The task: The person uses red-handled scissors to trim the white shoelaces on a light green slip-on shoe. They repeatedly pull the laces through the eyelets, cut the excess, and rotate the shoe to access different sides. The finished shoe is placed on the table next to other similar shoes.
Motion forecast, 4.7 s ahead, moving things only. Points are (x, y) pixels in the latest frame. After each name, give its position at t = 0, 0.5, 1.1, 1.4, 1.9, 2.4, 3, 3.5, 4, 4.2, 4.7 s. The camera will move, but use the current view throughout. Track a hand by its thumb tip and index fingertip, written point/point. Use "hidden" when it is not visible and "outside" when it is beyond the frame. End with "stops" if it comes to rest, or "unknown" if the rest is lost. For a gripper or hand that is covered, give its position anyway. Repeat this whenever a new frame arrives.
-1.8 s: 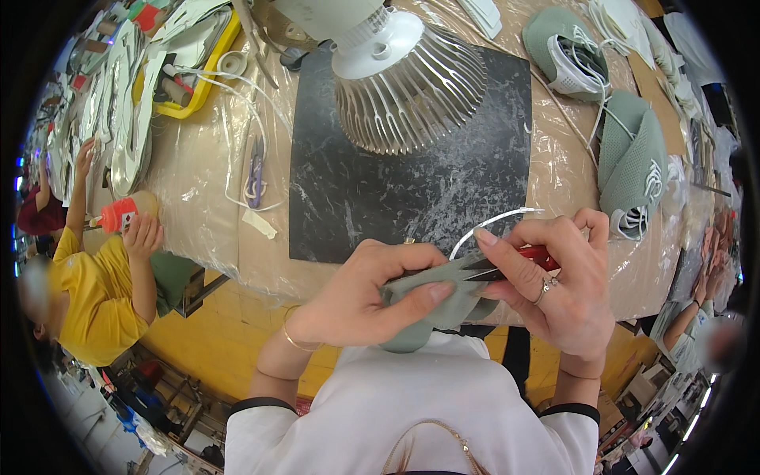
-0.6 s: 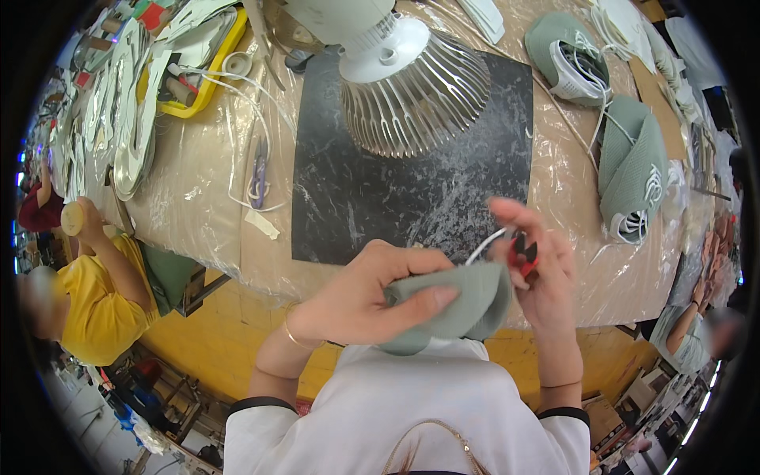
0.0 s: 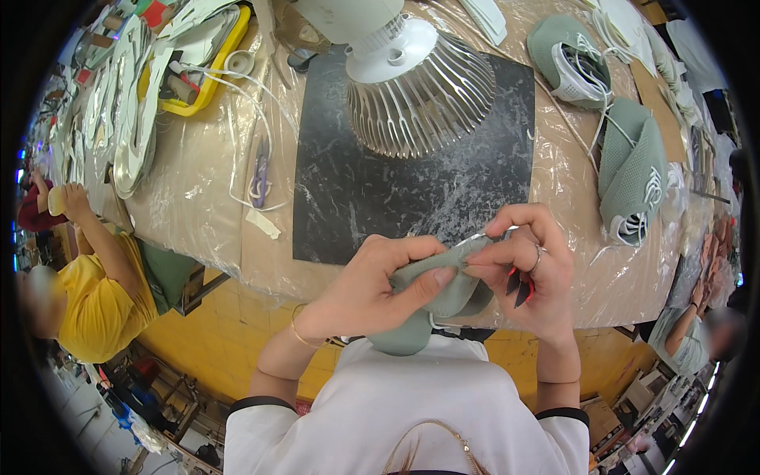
green knit shoe upper with white heel: (435, 294) (428, 284) (430, 279) (436, 252) (433, 230) (441, 219) (423, 233) (431, 246) (439, 248) (437, 249) (429, 226)
red-handled scissors: (520, 284) (567, 280) (514, 265) (517, 257) (488, 310) (485, 286) (461, 314) (487, 308) (512, 296) (514, 296) (547, 248)
left hand: (446, 276)/(447, 274) (434, 249)/(433, 258) (443, 271)/(439, 259) (432, 251)/(428, 227) (408, 242)/(414, 231) (448, 240)/(465, 237) (424, 274)/(436, 273) (392, 211)/(389, 184) (432, 279)/(461, 250) (426, 286)/(458, 255) (430, 273)/(447, 236)
right hand: (471, 269)/(475, 257) (528, 268)/(527, 286) (467, 260)/(472, 222) (466, 248)/(480, 229) (448, 264)/(462, 248) (487, 264)/(486, 222) (460, 281)/(463, 251) (490, 260)/(487, 245) (493, 242)/(493, 232) (489, 246)/(495, 233) (508, 259)/(536, 201)

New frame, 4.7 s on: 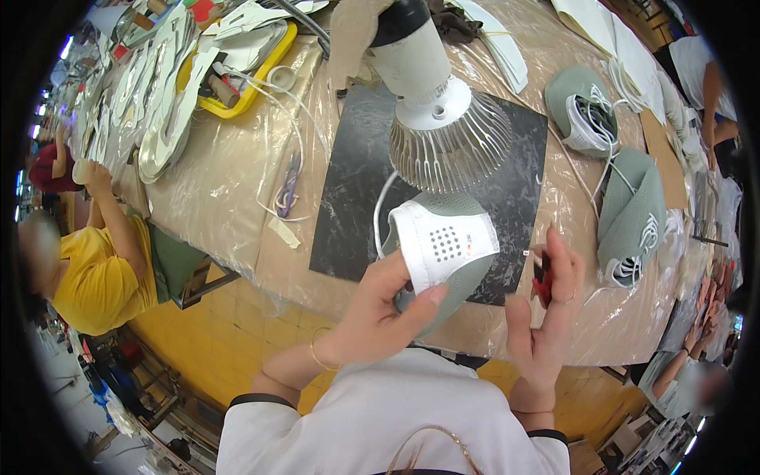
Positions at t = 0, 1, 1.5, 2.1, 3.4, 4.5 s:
green knit shoe upper with white heel: (442, 252) (427, 282) (414, 265) (414, 267) (434, 260) (438, 255)
red-handled scissors: (543, 280) (471, 300) (482, 309) (482, 309) (547, 302) (585, 267)
left hand: (438, 293)/(456, 262) (425, 254)/(444, 260) (427, 280)/(436, 260) (429, 281)/(437, 263) (445, 265)/(453, 252) (449, 287)/(464, 264)
right hand: (508, 288)/(536, 239) (451, 315)/(456, 274) (476, 322)/(479, 282) (474, 318)/(477, 282) (525, 283)/(515, 284) (586, 235)/(567, 226)

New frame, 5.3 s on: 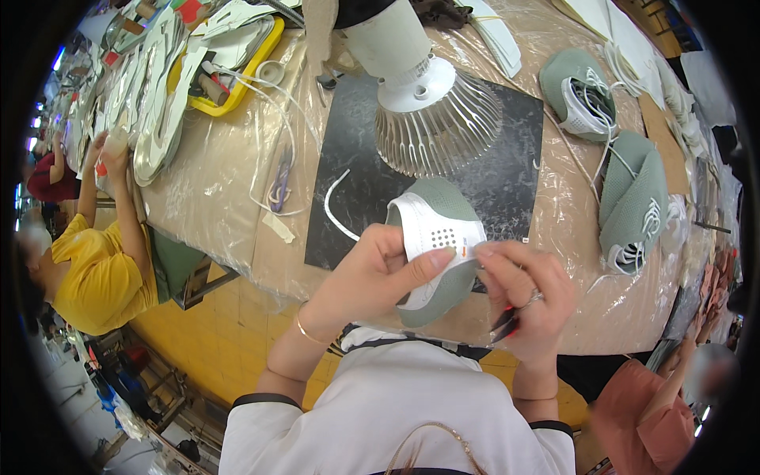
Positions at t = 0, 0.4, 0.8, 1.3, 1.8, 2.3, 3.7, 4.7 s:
green knit shoe upper with white heel: (436, 243) (436, 238) (430, 250) (422, 254) (470, 287) (577, 255) (594, 206) (555, 212)
red-handled scissors: (506, 324) (482, 330) (564, 248) (511, 269) (511, 265) (522, 255) (661, 252) (596, 341)
left hand: (445, 260)/(460, 250) (457, 279)/(466, 259) (425, 264)/(434, 260) (380, 253)/(401, 241) (442, 304)/(461, 294) (601, 130)/(609, 153) outside (557, 235)/(572, 225)
right hand: (485, 276)/(483, 251) (494, 290)/(490, 257) (535, 226)/(537, 218) (524, 258)/(527, 234) (517, 266)/(517, 228) (515, 258)/(521, 225) (641, 252)/(633, 228) (576, 282)/(622, 256)

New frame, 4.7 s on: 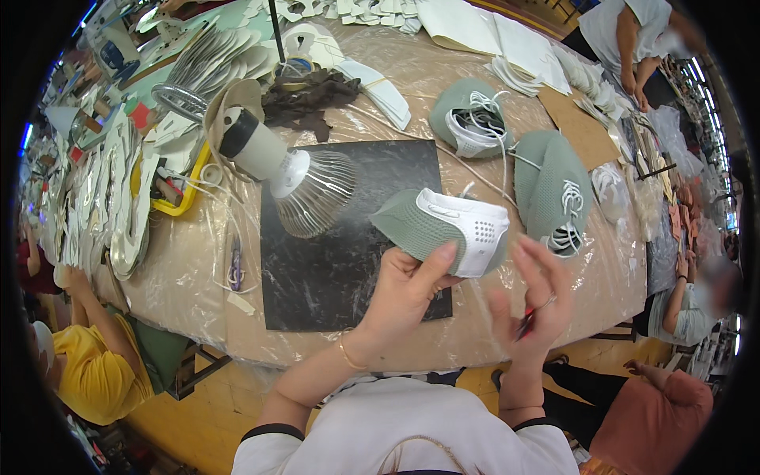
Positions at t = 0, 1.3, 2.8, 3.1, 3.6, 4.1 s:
green knit shoe upper with white heel: (442, 230) (371, 253) (428, 267) (497, 258) (430, 313) (422, 358)
red-handled scissors: (526, 323) (470, 257) (510, 275) (522, 320) (425, 332) (448, 332)
left hand: (447, 248)/(463, 235) (434, 236)/(437, 236) (467, 360)/(454, 344) (467, 352)/(430, 318) (399, 325)/(383, 325) (402, 346)/(389, 357)
right hand: (487, 281)/(518, 242) (445, 239)/(449, 231) (478, 252)/(472, 255) (482, 302)/(502, 308) (390, 356)/(419, 339) (404, 351)/(420, 353)

